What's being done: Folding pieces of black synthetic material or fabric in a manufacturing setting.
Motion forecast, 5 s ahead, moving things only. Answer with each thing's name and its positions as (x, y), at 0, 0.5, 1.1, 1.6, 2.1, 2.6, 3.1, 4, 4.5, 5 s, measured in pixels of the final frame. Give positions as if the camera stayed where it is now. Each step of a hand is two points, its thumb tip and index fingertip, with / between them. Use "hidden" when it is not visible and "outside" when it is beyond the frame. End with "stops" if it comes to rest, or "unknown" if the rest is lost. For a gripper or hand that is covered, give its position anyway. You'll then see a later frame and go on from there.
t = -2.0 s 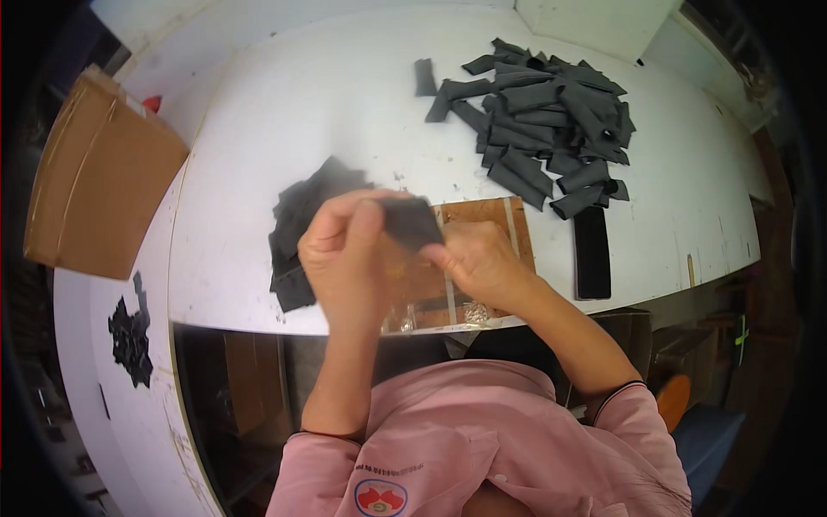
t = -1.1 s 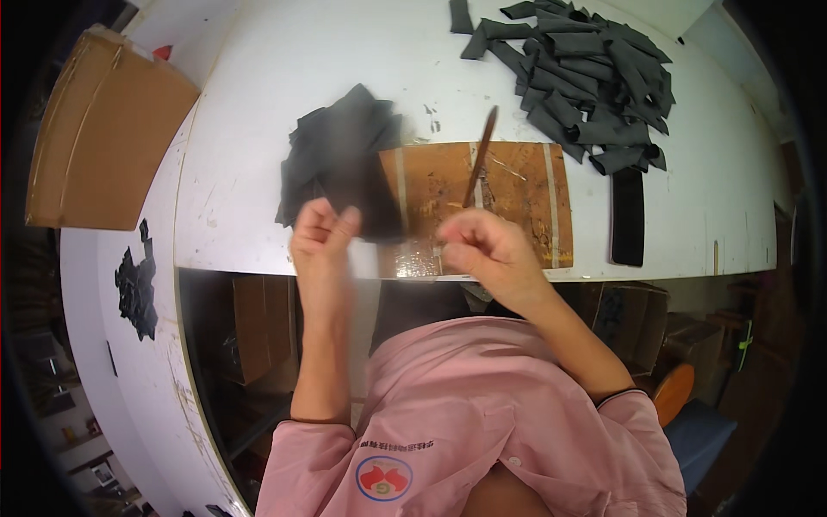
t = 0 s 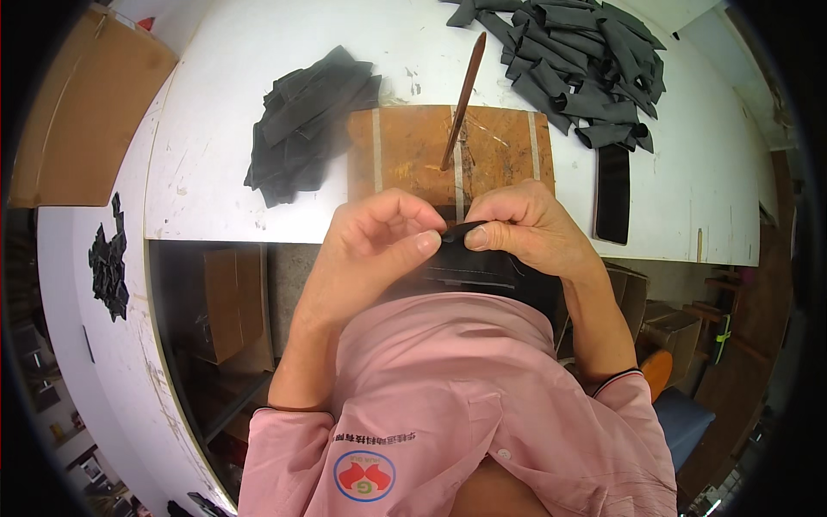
dark grey fabric sleeve: (463, 253) (457, 261) (437, 253) (439, 198) (433, 173) (432, 167) (416, 147) (468, 268) (478, 137) (428, 93)
left hand: (435, 239)/(434, 227) (428, 241)/(427, 236) (434, 253)/(431, 251) (423, 216)/(426, 205) (418, 193)/(418, 186) (412, 203)/(407, 205) (406, 189)/(403, 178) (440, 310)/(496, 198) (443, 113)/(425, 83) (399, 88)/(430, 69)
right hand: (466, 244)/(470, 244) (461, 246)/(462, 243) (439, 243)/(446, 233) (446, 221)/(448, 209) (436, 201)/(439, 185) (434, 208)/(451, 194) (440, 199)/(446, 187) (477, 185)/(474, 206) (494, 80)/(504, 96) (455, 71)/(459, 109)

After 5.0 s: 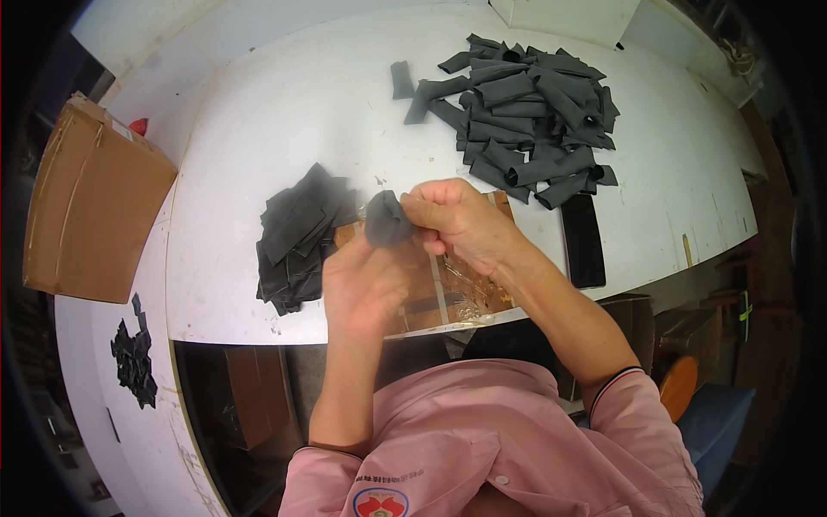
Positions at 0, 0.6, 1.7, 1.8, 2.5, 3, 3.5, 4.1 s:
dark grey fabric sleeve: (386, 220) (353, 229) (426, 220) (417, 214) (401, 231) (393, 235) (498, 42) (398, 116)
left hand: (363, 218)/(384, 196) (337, 230)/(358, 197) (442, 230)/(437, 218) (439, 218)/(434, 208) (354, 209)/(361, 188) (339, 220)/(346, 215) (374, 219)/(369, 210) (313, 231)/(312, 230)
right hand: (402, 197)/(413, 227) (384, 208)/(395, 230) (412, 257)/(417, 246) (415, 252)/(424, 241) (404, 251)/(410, 235) (409, 254)/(436, 249) (484, 54)/(450, 103) (449, 249)/(453, 260)

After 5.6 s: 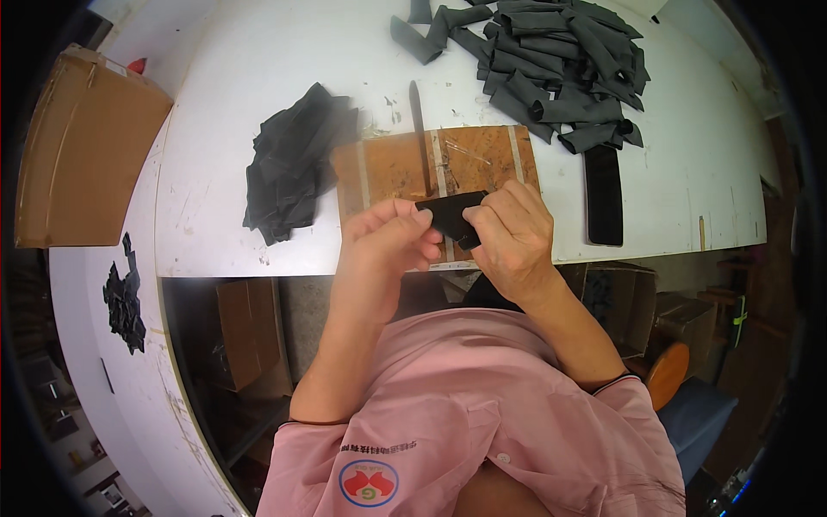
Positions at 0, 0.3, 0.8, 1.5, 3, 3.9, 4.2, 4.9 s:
dark grey fabric sleeve: (454, 216) (451, 220) (450, 222) (458, 244) (429, 227) (442, 242) (434, 199) (405, 136)
left hand: (416, 206)/(422, 223) (421, 220)/(426, 221) (422, 219)/(427, 221) (452, 241)/(450, 239) (427, 240)/(420, 212) (454, 277)/(434, 199) (415, 184)/(409, 173) (378, 139)/(403, 112)
right hand: (478, 229)/(485, 227) (474, 229)/(480, 227) (474, 232)/(475, 221) (454, 252)/(463, 223) (446, 220)/(448, 223) (470, 219)/(470, 226) (461, 174)/(466, 177) (423, 113)/(430, 143)

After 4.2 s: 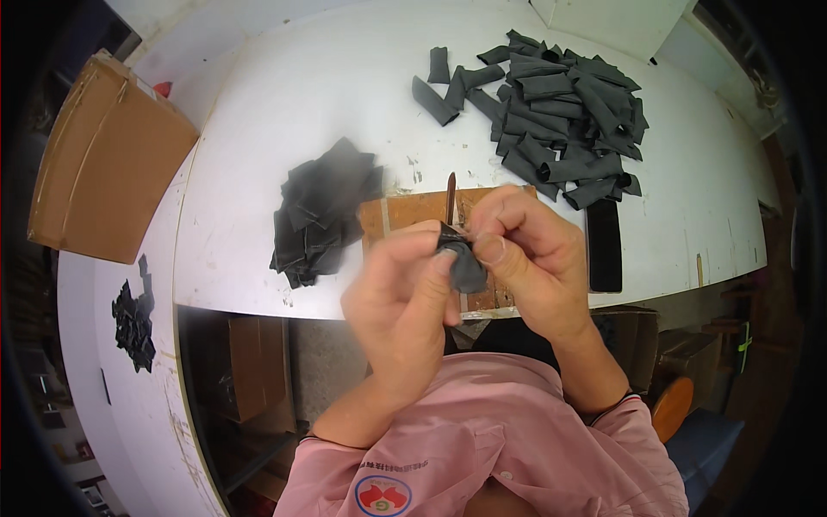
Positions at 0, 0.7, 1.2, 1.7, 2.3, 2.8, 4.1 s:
dark grey fabric sleeve: (461, 262) (431, 201) (448, 216) (440, 206) (465, 197) (467, 208) (438, 207)
left hand: (447, 250)/(441, 240) (407, 202)/(430, 178) (429, 215)/(415, 180) (427, 218)/(428, 199) (491, 218)/(480, 217) (471, 198)/(469, 195) (431, 186)/(430, 179)
right hand: (484, 243)/(487, 244) (448, 181)/(453, 208) (443, 194)/(447, 220) (438, 234)/(448, 206) (445, 241)/(453, 232) (443, 235)/(450, 229) (431, 242)/(456, 234)

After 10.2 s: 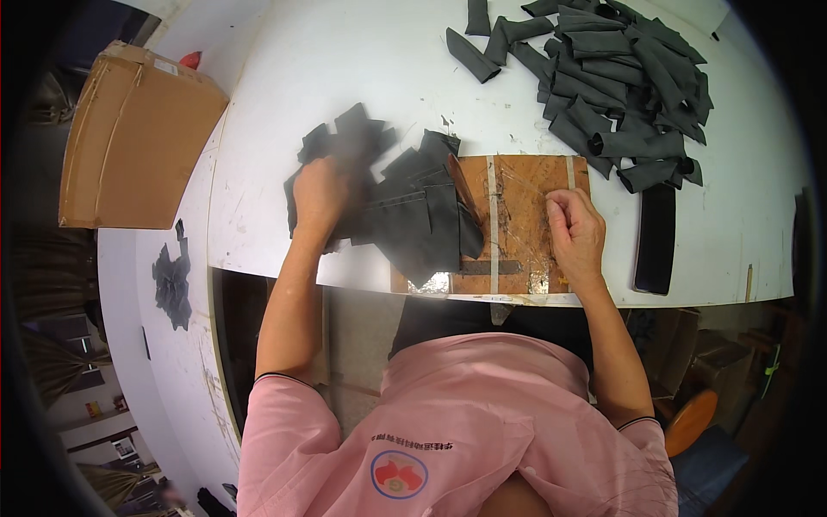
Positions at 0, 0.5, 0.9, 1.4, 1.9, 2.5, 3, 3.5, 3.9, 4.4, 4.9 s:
small bunch of flat black fabric pieces: (323, 178) (307, 163) (281, 140) (397, 190) (400, 198) (382, 176) stops
dark grey fabric sleeve: hidden hidden hidden hidden (275, 183) (271, 209) (372, 247) (482, 304) (478, 330) (475, 292) (470, 250)
left hand: (339, 174)/(334, 172) (295, 163)/(294, 159) (255, 135)/(256, 129) (397, 175)/(410, 176) (415, 191)/(427, 189) (268, 205)/(255, 209) (371, 263)/(362, 232) (472, 312)/(451, 272) (445, 286)/(462, 273) (461, 291)/(461, 287) (447, 269)/(443, 263)
right hand: (554, 204)/(556, 201) (554, 203)/(555, 200) (554, 204)/(555, 201) (554, 203)/(555, 202) (555, 203)/(556, 202) (556, 201)/(555, 198) (524, 242)/(524, 234) (498, 272)/(500, 272) (491, 298)/(497, 285) (485, 287)/(502, 262) (471, 279)/(471, 274)

